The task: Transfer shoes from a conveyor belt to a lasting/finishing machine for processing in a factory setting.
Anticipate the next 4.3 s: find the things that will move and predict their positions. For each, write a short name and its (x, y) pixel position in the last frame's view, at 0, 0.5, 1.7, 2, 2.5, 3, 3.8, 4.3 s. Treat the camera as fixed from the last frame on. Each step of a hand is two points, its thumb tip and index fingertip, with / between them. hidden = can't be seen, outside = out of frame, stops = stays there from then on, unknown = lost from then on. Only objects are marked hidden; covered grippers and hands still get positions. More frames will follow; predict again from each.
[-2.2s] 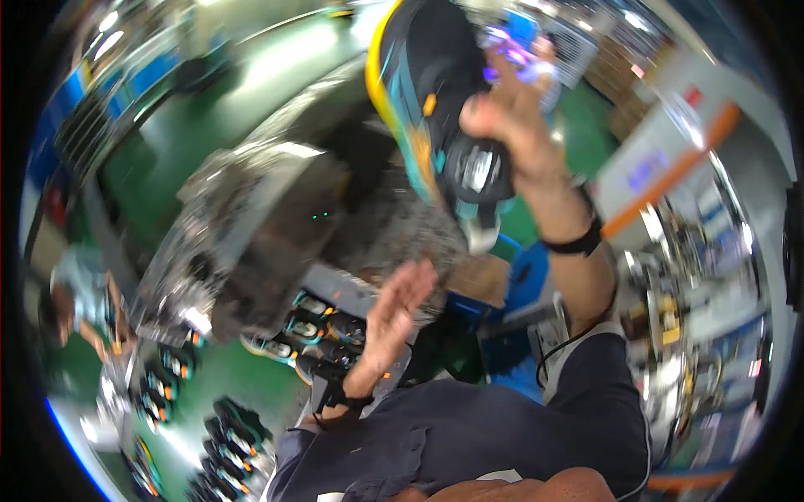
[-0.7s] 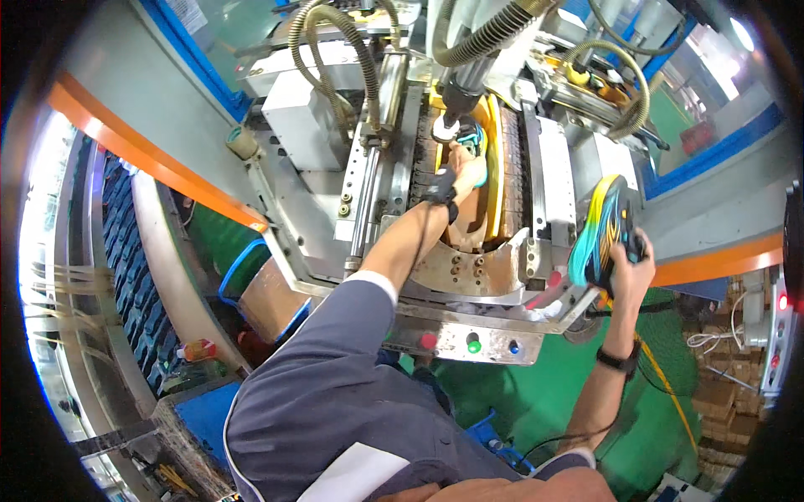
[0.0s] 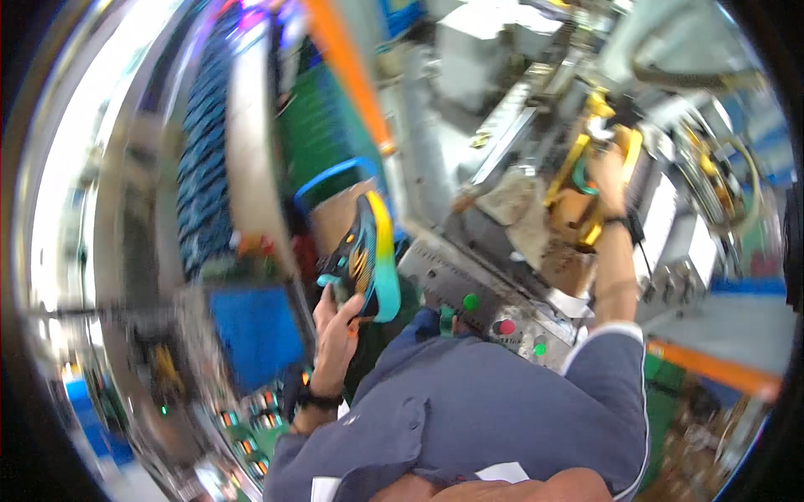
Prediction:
black sneaker with teal and yellow sole: (595, 161) (586, 197) (586, 197) (586, 197) (586, 197) (586, 197) (586, 197) (611, 174)
black sneaker with teal and yellow sole: (366, 260) (364, 379) (269, 432) (279, 431) (267, 431) (243, 425) hidden hidden
black sneaker with teal and yellow sole: hidden hidden hidden hidden hidden (84, 270) (327, 376) (642, 294)
left hand: (360, 301)/(351, 276) (364, 392)/(365, 383) (285, 424)/(280, 436) (292, 423)/(293, 433) (273, 428)/(277, 434) (248, 420)/(247, 431) (310, 354)/(338, 336) (599, 202)/(579, 181)
right hand: (593, 155)/(605, 153) (456, 265)/(452, 259) unknown

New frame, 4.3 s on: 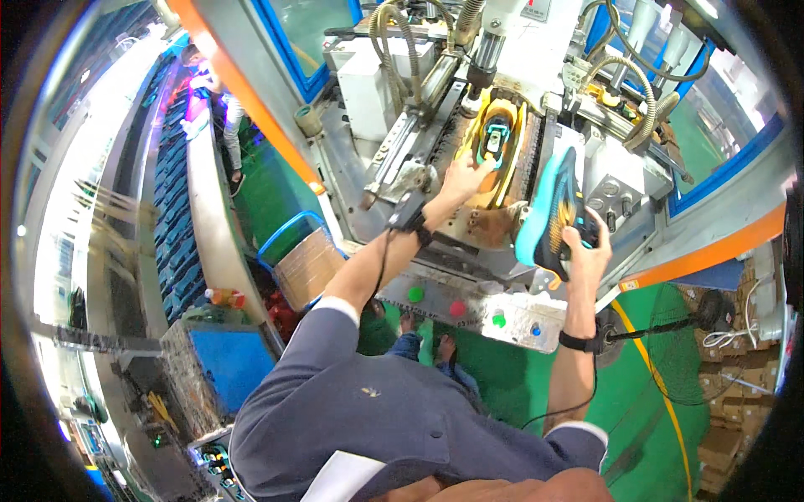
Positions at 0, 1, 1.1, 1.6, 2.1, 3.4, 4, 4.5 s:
black sneaker with teal and yellow sole: (495, 138) (314, 263) (303, 292) (347, 419) (336, 480) hidden hidden hidden
black sneaker with teal and yellow sole: (557, 216) (495, 142) (487, 142) (479, 151) hidden hidden hidden (530, 154)
black sneaker with teal and yellow sole: hidden hidden hidden hidden hidden (86, 398) (341, 299) (600, 243)
left hand: (491, 164)/(474, 158) (313, 292)/(311, 272) (306, 317)/(300, 301) (354, 431)/(354, 428) (333, 477)/(342, 480) (229, 477)/(223, 450) (329, 314)/(326, 278) (532, 172)/(511, 158)
right hand: (566, 229)/(582, 210) (491, 132)/(512, 123) (477, 135)/(497, 124) (399, 279)/(395, 276) (222, 287)/(219, 279) unknown

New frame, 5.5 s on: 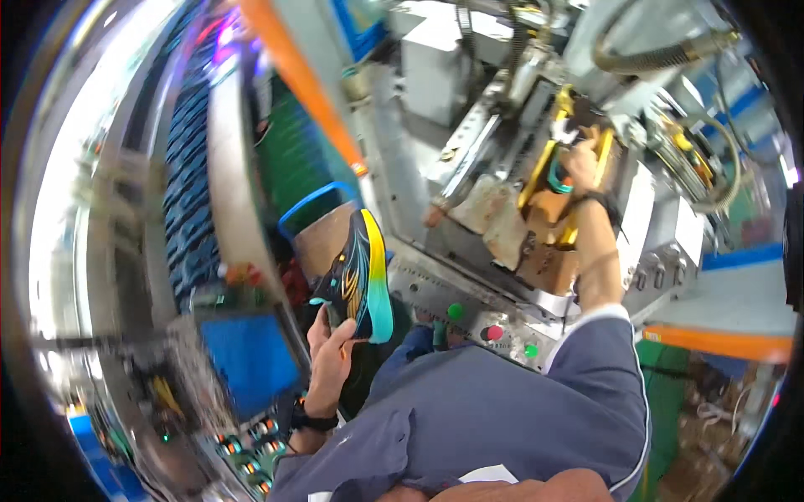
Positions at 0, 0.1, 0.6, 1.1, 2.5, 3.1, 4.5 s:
black sneaker with teal and yellow sole: (357, 279) (342, 315) (343, 416) (284, 469) hidden hidden hidden
black sneaker with teal and yellow sole: (569, 161) (557, 157) (567, 177) hidden hidden hidden (345, 287)
black sneaker with teal sole: hidden hidden hidden hidden (188, 442) (511, 296) (573, 165)
left hand: (356, 325)/(350, 296) (349, 345)/(341, 324) (350, 435)/(350, 426) (289, 469)/(291, 467) (201, 429)/(213, 407) (497, 314)/(485, 255) (342, 330)/(336, 304)
right hand: (569, 150)/(580, 146) (532, 182)/(539, 176) (445, 268)/(440, 261) (109, 368)/(104, 359) (163, 465)/(150, 458) (516, 326)/(547, 290) (563, 155)/(577, 151)

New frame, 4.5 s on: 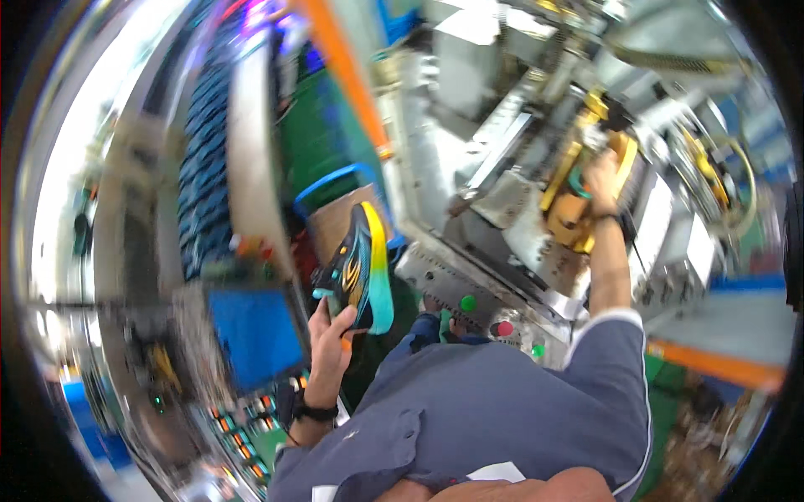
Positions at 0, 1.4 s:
black sneaker with teal and yellow sole: (358, 270) (233, 441)
left hand: (353, 313)/(348, 287) (228, 441)/(234, 441)
right hand: (582, 158)/(595, 156) (201, 244)/(199, 225)

